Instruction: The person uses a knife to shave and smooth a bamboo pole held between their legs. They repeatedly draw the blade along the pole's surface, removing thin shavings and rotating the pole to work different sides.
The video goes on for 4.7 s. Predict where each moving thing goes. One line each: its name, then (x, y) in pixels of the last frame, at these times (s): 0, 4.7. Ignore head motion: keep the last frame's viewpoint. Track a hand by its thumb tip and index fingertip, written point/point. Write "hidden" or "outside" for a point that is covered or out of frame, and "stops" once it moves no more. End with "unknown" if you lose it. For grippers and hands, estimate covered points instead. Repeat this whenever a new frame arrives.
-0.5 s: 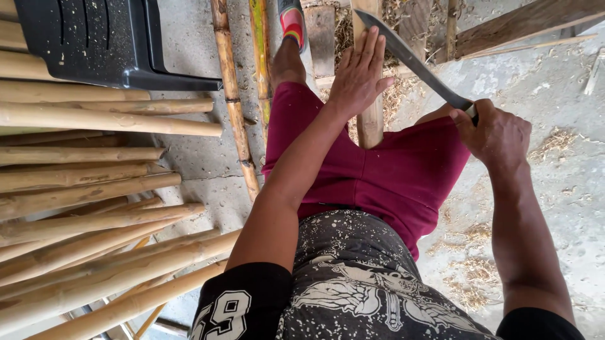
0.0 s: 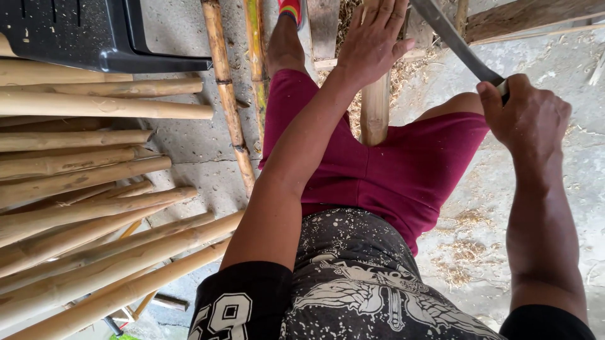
long steel knife with black handle: (456, 43) outside
thick pale shaved bamboo pole: (375, 85) (382, 40)
left hand: (414, 43)/outside outside

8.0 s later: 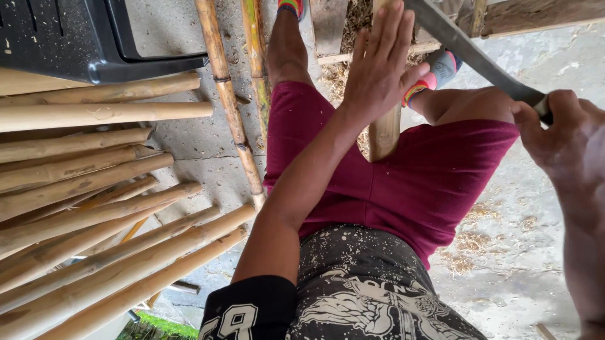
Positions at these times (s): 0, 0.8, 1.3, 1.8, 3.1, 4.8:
long steel knife with black handle: (473, 55) (493, 52) (473, 56) (460, 51) (467, 50) (475, 67)
thick pale shaved bamboo pole: (386, 90) (384, 98) (391, 87) (393, 84) (387, 81) (397, 93)
left hand: (430, 61)/(408, 8) (429, 48)/outside (429, 68)/(410, 10) (420, 52)/outside (415, 40)/outside (423, 54)/(407, 4)
right hand: (518, 105)/(549, 126) (529, 99)/(558, 113) (522, 110)/(541, 127) (503, 95)/(528, 111) (502, 92)/(531, 107) (513, 110)/(534, 126)

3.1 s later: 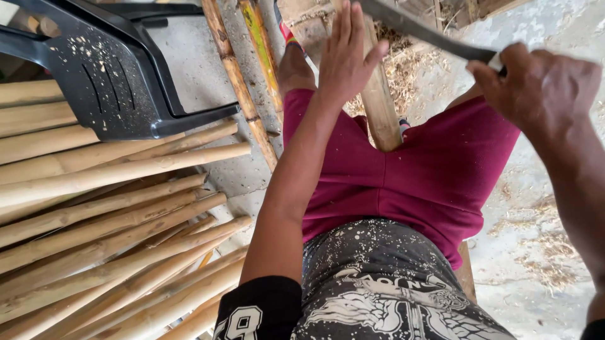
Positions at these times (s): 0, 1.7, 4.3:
long steel knife with black handle: (430, 36) (448, 49) (456, 14)
thick pale shaved bamboo pole: (374, 83) (385, 92) (379, 78)
left hand: (386, 40)/outside (397, 51)/(371, 13) (398, 26)/outside
right hand: (478, 65)/(514, 72) (499, 79)/(529, 90) (498, 43)/(525, 55)

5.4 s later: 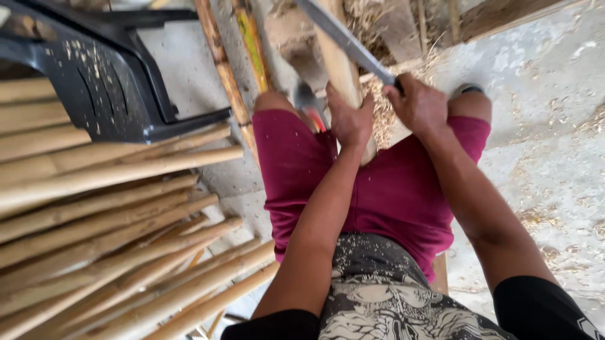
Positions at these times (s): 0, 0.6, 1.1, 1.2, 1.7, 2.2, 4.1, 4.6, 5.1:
long steel knife with black handle: (352, 47) (371, 63) (362, 86) (361, 90) (353, 112) (376, 147) hidden hidden (350, 118)
thick pale shaved bamboo pole: (342, 76) (353, 107) (360, 134) (363, 140) stops
left hand: (374, 95)/(327, 80) (364, 103)/(332, 85) (353, 109)/(335, 93) (353, 123)/(339, 107) (339, 151)/(305, 134) (336, 146)/(330, 143) unknown
right hand: (384, 90)/(399, 87) (381, 83)/(389, 78) (361, 77)/(371, 80) (366, 80)/(373, 82) (380, 134)/(400, 124) (402, 159)/(413, 137) unknown

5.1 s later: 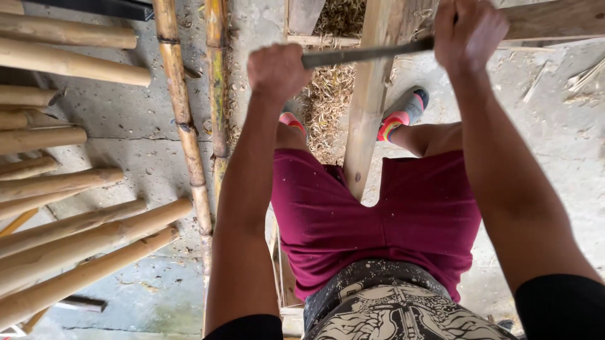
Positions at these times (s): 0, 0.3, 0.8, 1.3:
long steel knife with black handle: (369, 54) (363, 115) (360, 105) (426, 103)
left hand: (309, 63)/(290, 72) (311, 117)/(303, 119) (304, 101)/(298, 103) (393, 121)/(386, 79)
right hand: (452, 16)/(458, 33) (434, 87)/(439, 106) (412, 99)/(424, 111) (466, 149)/(480, 144)

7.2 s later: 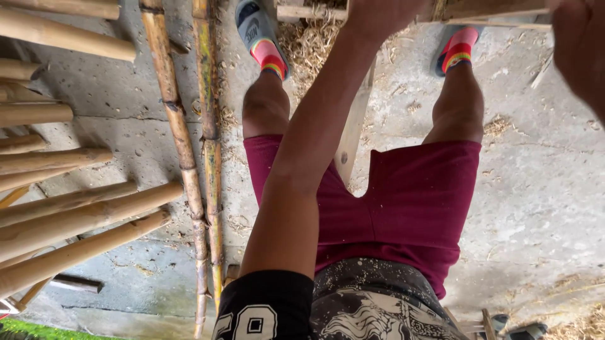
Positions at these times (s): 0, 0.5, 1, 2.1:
long steel knife with black handle: hidden (540, 7) (428, 46) (406, 88)
thick pale shaved bamboo pole: hidden (363, 104) hidden (349, 91)
right hand: (557, 26)/(563, 28) (548, 27)/(560, 27) (428, 79)/(428, 81) (447, 141)/(461, 154)

